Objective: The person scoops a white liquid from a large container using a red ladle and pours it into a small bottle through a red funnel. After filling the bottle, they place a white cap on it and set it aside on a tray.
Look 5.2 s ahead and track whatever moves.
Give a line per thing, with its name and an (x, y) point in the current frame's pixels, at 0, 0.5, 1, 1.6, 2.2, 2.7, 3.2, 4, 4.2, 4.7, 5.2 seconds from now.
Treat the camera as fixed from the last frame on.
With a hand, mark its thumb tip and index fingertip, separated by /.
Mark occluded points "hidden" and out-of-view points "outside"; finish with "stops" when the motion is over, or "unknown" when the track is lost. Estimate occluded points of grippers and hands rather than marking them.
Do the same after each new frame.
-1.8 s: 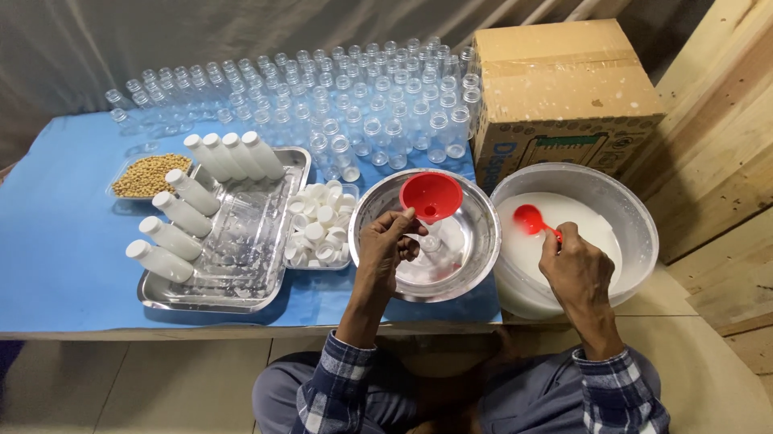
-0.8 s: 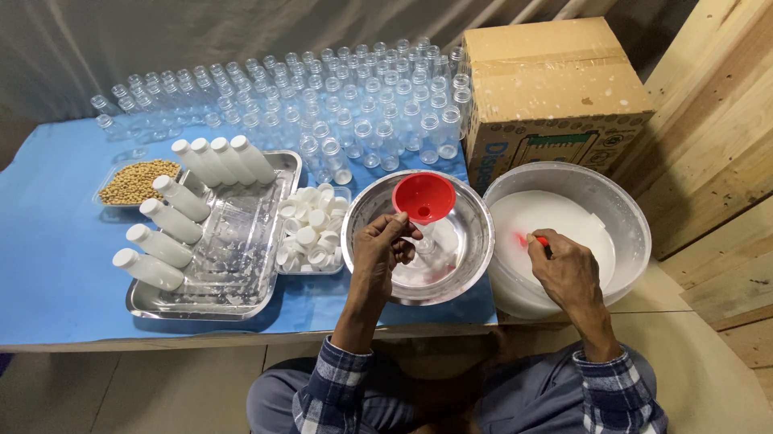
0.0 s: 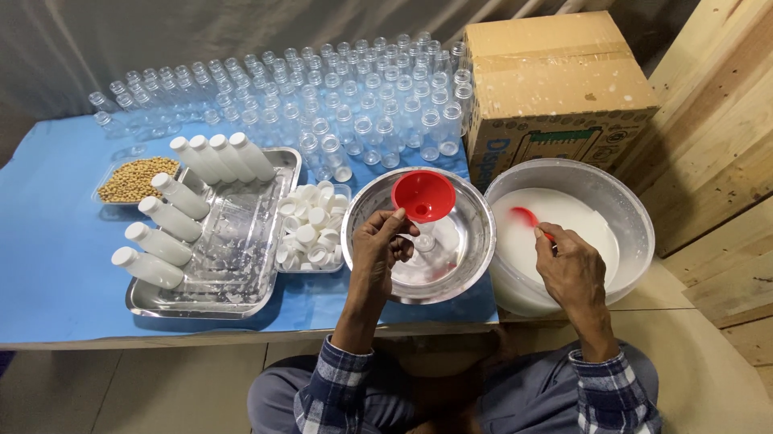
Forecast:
red ladle: (530, 222) (524, 222) (521, 219) (535, 214) (559, 198) (520, 167) (448, 195) (536, 184) (530, 210) (522, 218) (528, 216)
right hand: (542, 234)/(541, 231) (547, 231)/(543, 228) (548, 211)/(542, 214) (567, 204)/(561, 205) (613, 165)/(600, 187) (598, 123)/(575, 148) (464, 212)/(464, 198) (584, 205)/(576, 197) (562, 207)/(556, 207) (549, 208)/(544, 213) (565, 204)/(559, 209)

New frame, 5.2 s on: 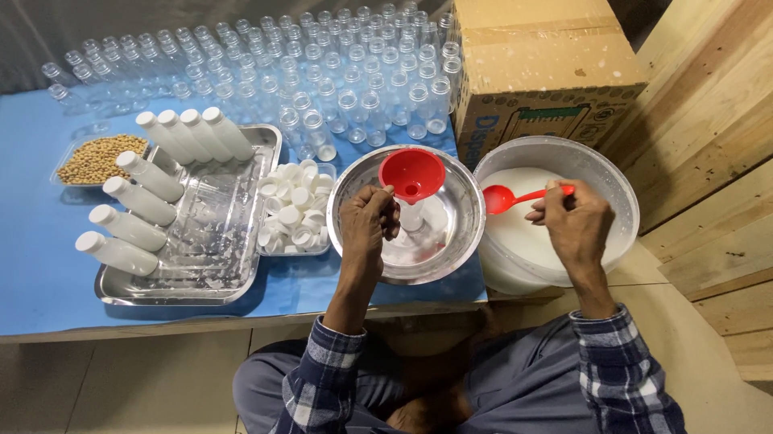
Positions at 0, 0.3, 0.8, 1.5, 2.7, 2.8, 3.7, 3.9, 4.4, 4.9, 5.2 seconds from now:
red ladle: (515, 198) (533, 176) (432, 158) (536, 172) (516, 200) (523, 196) (424, 182) (448, 155) (524, 208) stops
right hand: (551, 185)/(545, 190) (595, 153)/(581, 168) (475, 175)/(467, 175) (589, 174)/(579, 171) (553, 189)/(545, 193) (564, 182)/(556, 190) (449, 210)/(444, 196) (493, 199)/(487, 190) (551, 195)/(549, 202) stops

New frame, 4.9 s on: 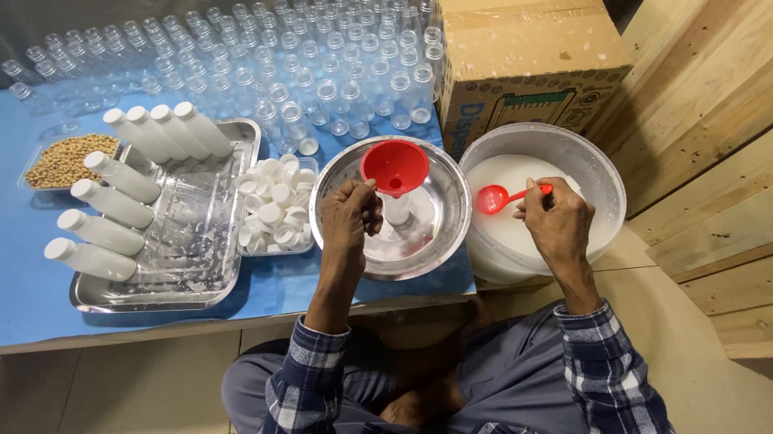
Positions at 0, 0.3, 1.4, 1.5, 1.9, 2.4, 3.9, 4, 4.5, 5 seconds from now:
red ladle: (504, 198) (508, 196) (404, 175) (405, 173) (515, 170) (504, 194) (409, 176) (411, 174) (507, 182) (498, 191)
right hand: (532, 183)/(528, 193) (536, 181)/(532, 190) (433, 206)/(429, 195) (439, 211)/(433, 199) (562, 172)/(555, 168) (531, 181)/(528, 188) (435, 203)/(430, 190) (439, 203)/(437, 189) (544, 173)/(537, 175) (525, 178)/(521, 185)

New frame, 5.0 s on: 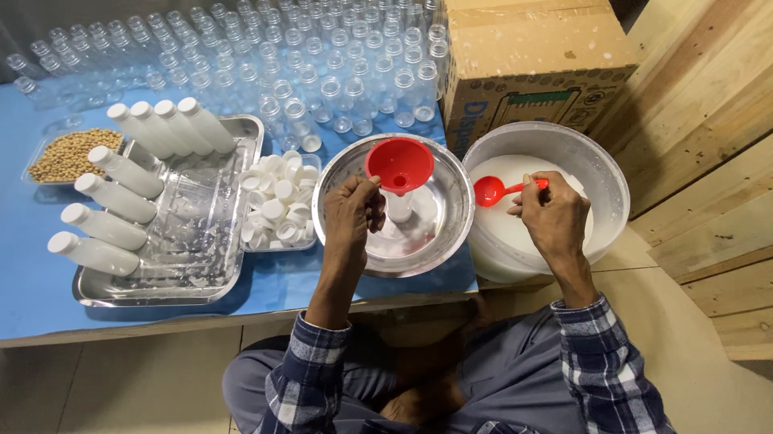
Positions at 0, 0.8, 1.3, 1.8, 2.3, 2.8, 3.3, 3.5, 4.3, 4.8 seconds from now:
red ladle: (501, 190) (518, 159) (411, 170) (483, 147) (502, 194) (502, 191) (508, 189) (521, 170) (412, 171) (508, 183)
left hand: (379, 177)/(377, 194) (377, 179)/(370, 200) (378, 179)/(370, 200) (379, 178)/(368, 200) (378, 177)/(375, 196) (379, 178)/(375, 197) (378, 180)/(373, 199) (377, 182)/(369, 203) (377, 180)/(363, 202) (377, 178)/(373, 197)
right hand: (528, 178)/(525, 184) (591, 135)/(576, 148) (438, 199)/(436, 186) (550, 170)/(538, 165) (527, 179)/(525, 188) (529, 177)/(526, 186) (547, 174)/(540, 179) (583, 147)/(571, 157) (445, 208)/(442, 195) (545, 177)/(541, 175)

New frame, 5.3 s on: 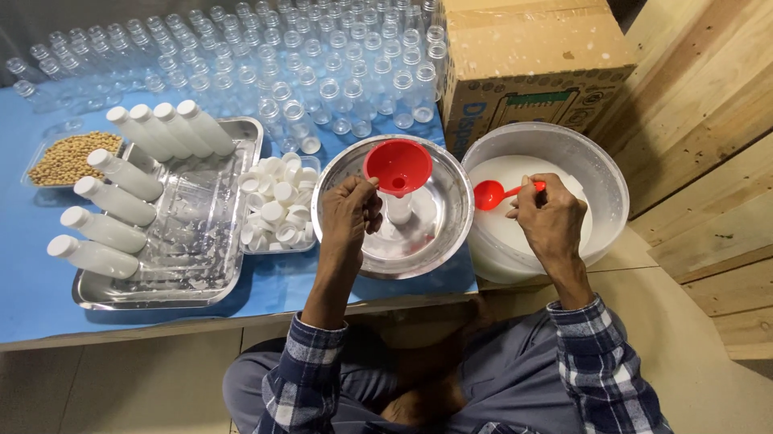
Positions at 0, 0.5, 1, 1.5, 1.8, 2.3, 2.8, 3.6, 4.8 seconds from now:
red ladle: (501, 193) (513, 186) (470, 141) (425, 158) (514, 165) (502, 194) (503, 195) (436, 151) (500, 193)
right hand: (526, 180)/(522, 188) (557, 179)/(547, 181) (546, 126)/(537, 134) (469, 196)/(459, 183) (566, 161)/(556, 165) (528, 178)/(524, 187) (529, 178)/(526, 186) (493, 148)/(481, 156) (517, 187)/(516, 189)

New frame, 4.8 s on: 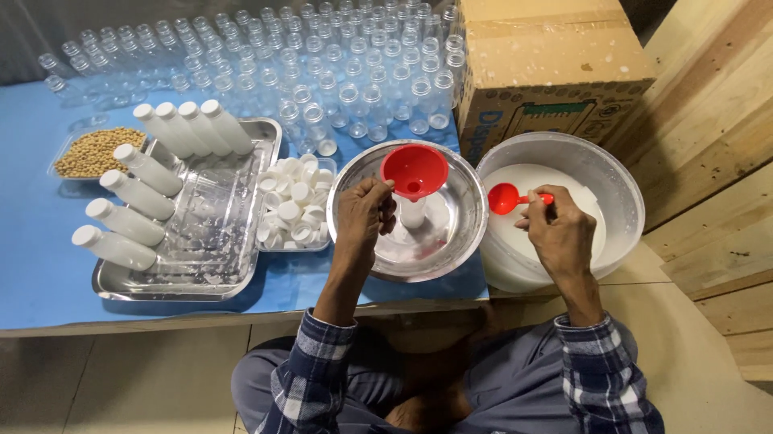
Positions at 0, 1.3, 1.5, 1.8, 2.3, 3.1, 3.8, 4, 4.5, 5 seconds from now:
red ladle: (516, 199) (533, 182) (527, 154) (446, 155) (495, 143) (511, 198) (524, 195) (540, 172) (439, 149) (494, 143)
right hand: (533, 193)/(532, 195) (595, 165)/(586, 172) (605, 135)/(591, 151) (481, 188)/(478, 175) (552, 189)/(543, 179) (534, 188)/(533, 192) (574, 177)/(564, 183) (611, 147)/(599, 157) (485, 164)/(473, 167) (547, 175)/(538, 163)

